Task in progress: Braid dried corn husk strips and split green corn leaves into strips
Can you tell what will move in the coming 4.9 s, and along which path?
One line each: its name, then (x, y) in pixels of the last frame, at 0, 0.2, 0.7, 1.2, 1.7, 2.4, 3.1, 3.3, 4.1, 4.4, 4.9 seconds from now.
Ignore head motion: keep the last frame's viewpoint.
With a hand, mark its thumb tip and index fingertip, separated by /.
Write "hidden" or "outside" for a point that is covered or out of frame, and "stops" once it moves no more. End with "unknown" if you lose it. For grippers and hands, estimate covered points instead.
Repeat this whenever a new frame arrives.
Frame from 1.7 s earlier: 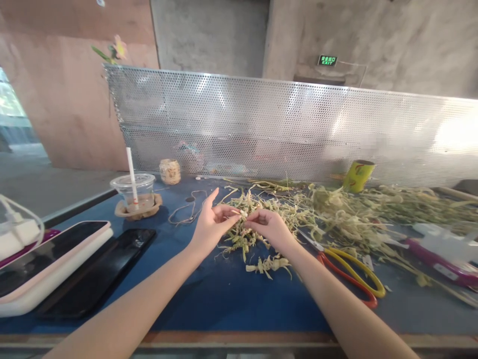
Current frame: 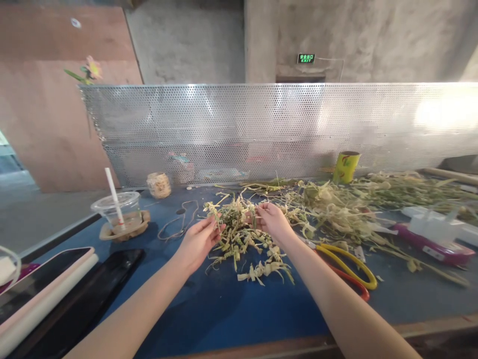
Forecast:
small corn husk braid with loose ends: (243, 214) (238, 217) (242, 221) (223, 236) (223, 234) (233, 220) (232, 219) (232, 220) (236, 216) (231, 223) (235, 218)
left hand: (220, 222)/(221, 215) (221, 222)/(224, 216) (207, 216)/(194, 196) (224, 216)/(219, 186) (219, 219)/(205, 198) (222, 224)/(198, 198) (223, 229)/(225, 203) (222, 229)/(220, 203) (229, 227)/(198, 192) (230, 227)/(194, 196) (231, 232)/(195, 193)
right hand: (256, 206)/(259, 209) (253, 209)/(256, 211) (244, 221)/(249, 216) (227, 243)/(221, 238) (230, 243)/(226, 242) (244, 218)/(241, 215) (237, 218)/(236, 217) (235, 220)/(234, 220) (243, 212)/(242, 211) (231, 228)/(231, 225) (239, 222)/(241, 217)

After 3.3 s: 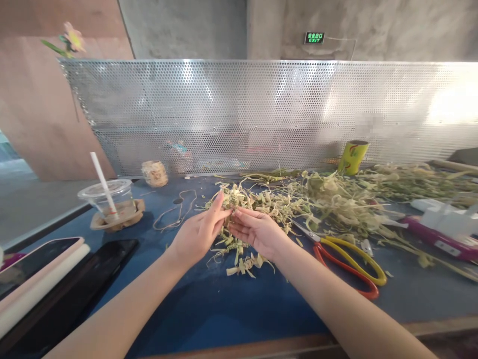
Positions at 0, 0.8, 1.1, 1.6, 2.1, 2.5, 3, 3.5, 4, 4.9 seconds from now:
small corn husk braid with loose ends: (232, 211) (235, 208) (231, 215) (235, 209) (242, 212) (236, 206) (233, 209) (238, 208) (250, 199) (234, 207)
knotted corn husk strip: (247, 264) (247, 264) (247, 264) (247, 264) (247, 264) (247, 264) (247, 264) (247, 264) (258, 261) (221, 210)
left hand: (221, 221)/(218, 192) (228, 219)/(193, 180) (229, 219)/(189, 184) (231, 224)/(190, 181) (228, 253)/(222, 203) (222, 220)/(200, 192) (225, 214)/(207, 194) (210, 207)/(190, 179) (253, 273)/(258, 224) (222, 214)/(213, 198)
right hand: (235, 212)/(234, 211) (244, 203)/(243, 202) (231, 220)/(230, 217) (239, 213)/(241, 208) (243, 213)/(250, 209) (247, 205)/(253, 205) (233, 221)/(240, 220) (243, 207)/(252, 206) (251, 202)/(258, 200) (238, 219)/(245, 216)

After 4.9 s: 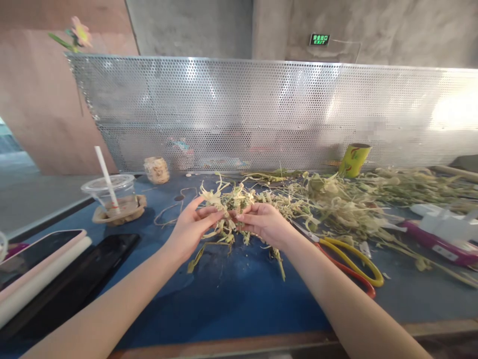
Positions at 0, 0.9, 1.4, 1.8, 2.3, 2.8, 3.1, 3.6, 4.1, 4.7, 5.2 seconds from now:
small corn husk braid with loose ends: (235, 204) (240, 202) (235, 205) (232, 210) (232, 208) (231, 205) (232, 205) (231, 207) (230, 209) (255, 196) (271, 182)
knotted corn husk strip: (223, 206) (228, 206) (227, 218) (223, 227) (224, 225) (221, 222) (222, 221) (223, 225) (219, 223) hidden hidden
left hand: (223, 211)/(214, 196) (222, 214)/(206, 187) (217, 206)/(204, 186) (216, 207)/(205, 186) (222, 217)/(207, 187) (219, 213)/(207, 185) (220, 211)/(209, 186) (221, 211)/(208, 186) (219, 213)/(199, 185) (216, 211)/(200, 190) (268, 245)/(290, 219)
right hand: (239, 216)/(246, 214) (240, 214)/(248, 211) (238, 228)/(244, 223) (235, 232)/(238, 230) (236, 228)/(239, 225) (239, 221)/(245, 219) (240, 219)/(245, 217) (233, 227)/(235, 222) (226, 235)/(229, 224) (251, 203)/(260, 203) (269, 187)/(276, 188)

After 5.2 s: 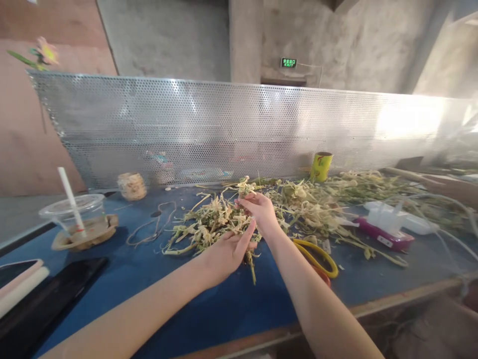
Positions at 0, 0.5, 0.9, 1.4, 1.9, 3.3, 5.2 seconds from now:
small corn husk braid with loose ends: (242, 193) (235, 198) (231, 202) (220, 220) (224, 222) hidden (212, 223)
left hand: (242, 254)/(256, 227) (238, 264)/(243, 217) (216, 233)/(206, 192) (209, 229)/(194, 191) (210, 231)/(195, 192) (217, 221)/(201, 204) (218, 224)/(195, 197)
right hand: (240, 199)/(247, 199) (230, 206)/(238, 205) (228, 210)/(236, 210) (224, 221)/(231, 221) (231, 235)/(234, 224) (209, 230)/(208, 215) (213, 214)/(214, 217)

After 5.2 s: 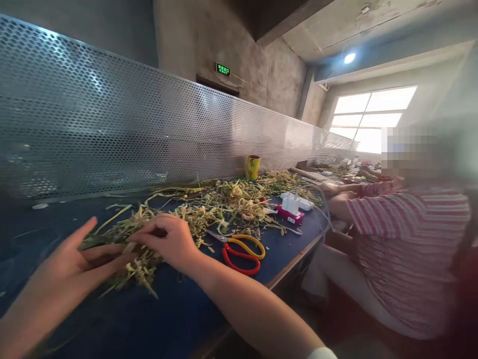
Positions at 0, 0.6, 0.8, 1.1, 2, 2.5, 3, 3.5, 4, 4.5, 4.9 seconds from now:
small corn husk braid with loose ends: (131, 247) (127, 248) (126, 251) (127, 247) (128, 246) (126, 236) (131, 243) (134, 242) (130, 241) (135, 240) (139, 240)
left hand: (142, 247)/(101, 217) (126, 254)/(85, 208) (127, 255)/(83, 210) (116, 252)/(76, 211) (119, 245)/(106, 214) (115, 241)/(26, 206) (122, 244)/(43, 200) (126, 245)/(78, 203) (119, 240)/(81, 207) (128, 244)/(80, 209) (129, 244)/(82, 214)
right hand: (134, 235)/(136, 238) (132, 240)/(141, 249) (129, 243)/(140, 251) (129, 249)/(139, 249) (134, 260)/(133, 260) (137, 235)/(145, 234) (136, 236)/(141, 238) (137, 233)/(143, 236) (136, 233)/(141, 237) (140, 228)/(144, 231) (139, 235)/(139, 236)

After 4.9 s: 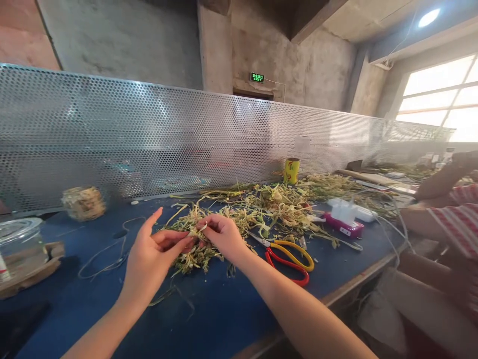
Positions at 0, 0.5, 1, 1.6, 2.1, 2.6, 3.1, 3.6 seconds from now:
small corn husk braid with loose ends: (198, 232) (198, 235) (191, 235) (194, 237) (197, 235) (198, 235) (198, 240) (205, 242)
left hand: (193, 234)/(162, 208) (197, 241)/(175, 210) (192, 240)/(172, 213) (195, 242)/(173, 210) (193, 238)/(160, 210) (193, 233)/(148, 212) (194, 249)/(170, 212) (191, 252)/(193, 218)
right hand: (198, 228)/(198, 229) (198, 229)/(196, 231) (190, 241)/(191, 238) (190, 239)/(191, 236) (192, 237)/(194, 236) (196, 236)/(198, 234) (201, 244)/(207, 239) (211, 246)/(215, 241)

